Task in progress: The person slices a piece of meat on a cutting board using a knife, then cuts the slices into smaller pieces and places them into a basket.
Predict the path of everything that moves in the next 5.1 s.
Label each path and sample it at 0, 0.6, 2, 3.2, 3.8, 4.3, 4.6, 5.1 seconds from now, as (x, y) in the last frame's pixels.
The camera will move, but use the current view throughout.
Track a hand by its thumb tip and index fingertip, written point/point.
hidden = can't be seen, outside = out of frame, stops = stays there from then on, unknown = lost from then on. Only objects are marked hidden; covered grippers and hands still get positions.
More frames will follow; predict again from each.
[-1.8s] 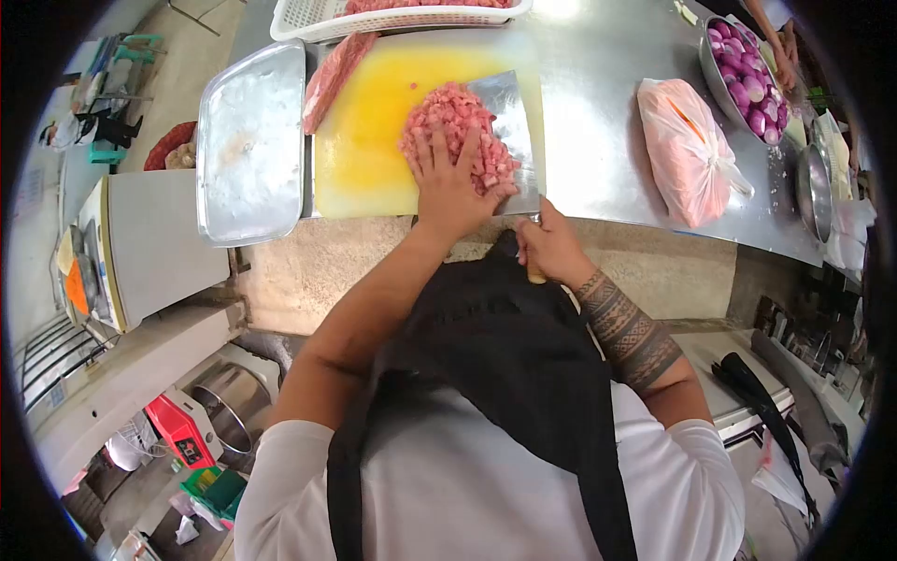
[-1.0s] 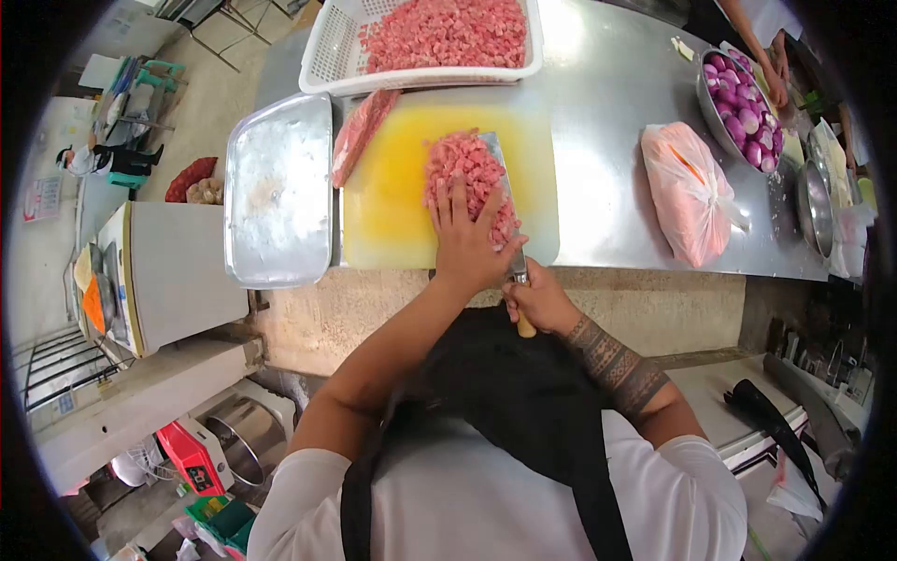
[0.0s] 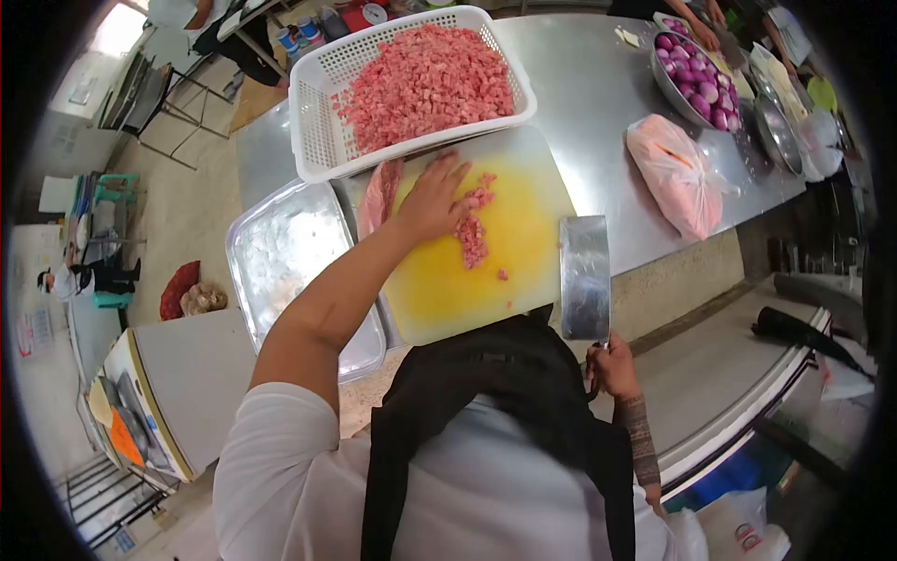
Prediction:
steel cleaver with wooden handle: (584, 278) (564, 289) (483, 262) (539, 228) (515, 239) (462, 240) (470, 241) (479, 248)
long piece of raw meat: (378, 196) (378, 196) (378, 196) (379, 196) (440, 245) (458, 252) (454, 258) (457, 261)
left hand: (474, 203)/(465, 164) (487, 188)/(479, 151) (492, 217)/(469, 175) (382, 234)/(357, 222) (464, 276)/(430, 268) (455, 264)/(426, 242) (452, 262)/(426, 239) (458, 258)/(428, 228)
right hand: (591, 349)/(589, 339) (553, 358)/(553, 345) (481, 316)/(479, 294) (574, 293)/(576, 283) (569, 293)/(573, 282) (532, 290)/(529, 275) (545, 289)/(541, 276) (564, 302)/(560, 287)

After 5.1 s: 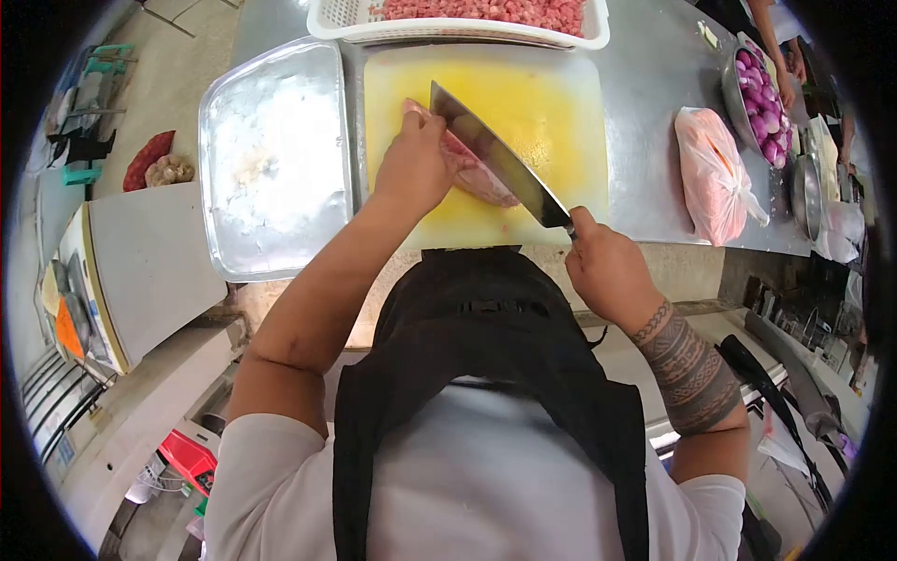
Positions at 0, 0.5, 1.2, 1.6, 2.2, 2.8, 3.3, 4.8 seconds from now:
steel cleaver with wooden handle: (500, 157) (429, 112) (474, 124) (459, 139) (484, 165) (478, 155) (430, 120) (454, 145)
long piece of raw meat: (467, 165) (453, 146) (462, 149) (470, 142) (470, 146) (472, 148) (467, 136) (459, 140)
left hand: (468, 162)/(443, 120) (459, 159)/(440, 127) (462, 165)/(438, 128) (448, 165)/(437, 127) (451, 165)/(432, 131) (451, 163)/(436, 132) (452, 166)/(435, 138) (436, 159)/(436, 138)
right hand: (578, 249)/(579, 232) (501, 185)/(498, 168) (548, 208)/(549, 194) (544, 230)/(544, 217) (563, 257)/(561, 235) (564, 244)/(563, 225) (501, 201)/(501, 184) (536, 230)/(534, 215)

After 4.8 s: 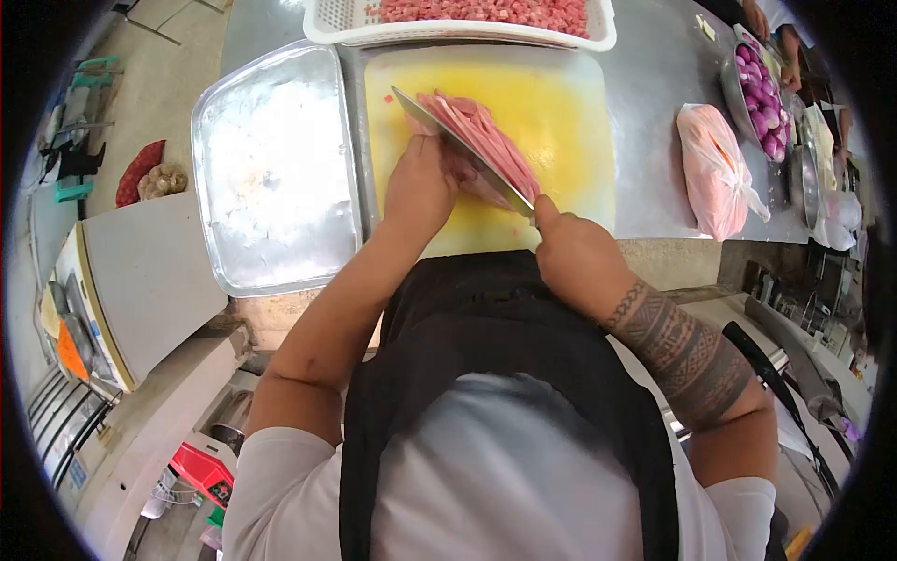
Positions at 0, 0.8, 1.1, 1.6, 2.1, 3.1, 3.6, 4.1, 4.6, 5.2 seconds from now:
steel cleaver with wooden handle: (465, 153) (484, 175) (470, 140) (580, 137) (595, 160) (437, 146) (477, 181) (476, 164) (432, 144) (441, 148)
left hand: (446, 167)/(445, 145) (459, 173)/(440, 153) (465, 172)/(439, 151) (461, 181)/(468, 165) (442, 172)/(447, 158) (435, 171)/(434, 153) (432, 172)/(429, 156) (440, 168)/(431, 151) (421, 163)/(421, 153) (425, 164)/(425, 154)
right hand: (551, 238)/(548, 223) (557, 254)/(556, 243) (541, 212)/(544, 196) (611, 239)/(620, 226) (608, 257)/(616, 234) (522, 238)/(520, 223) (549, 260)/(549, 248) (555, 255)/(557, 240) (515, 223)/(512, 206) (520, 230)/(515, 209)

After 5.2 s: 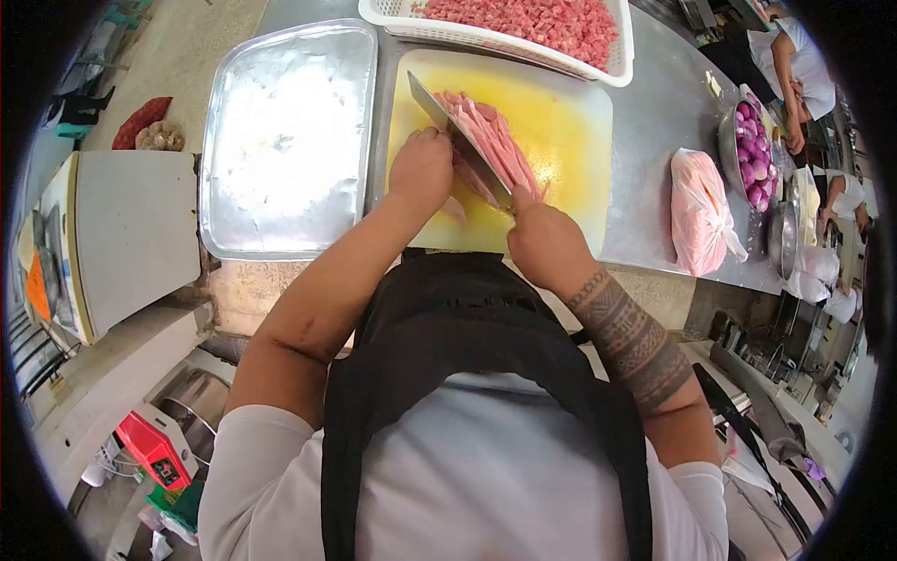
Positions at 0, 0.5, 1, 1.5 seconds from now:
steel cleaver with wooden handle: (461, 143) (479, 157) (480, 162) (487, 168)
left hand: (439, 158)/(440, 149) (443, 156)/(445, 143) (438, 157)/(440, 150) (445, 170)/(448, 165)
right hand: (521, 230)/(519, 211) (540, 251)/(538, 233) (540, 258)/(540, 238) (546, 254)/(544, 232)

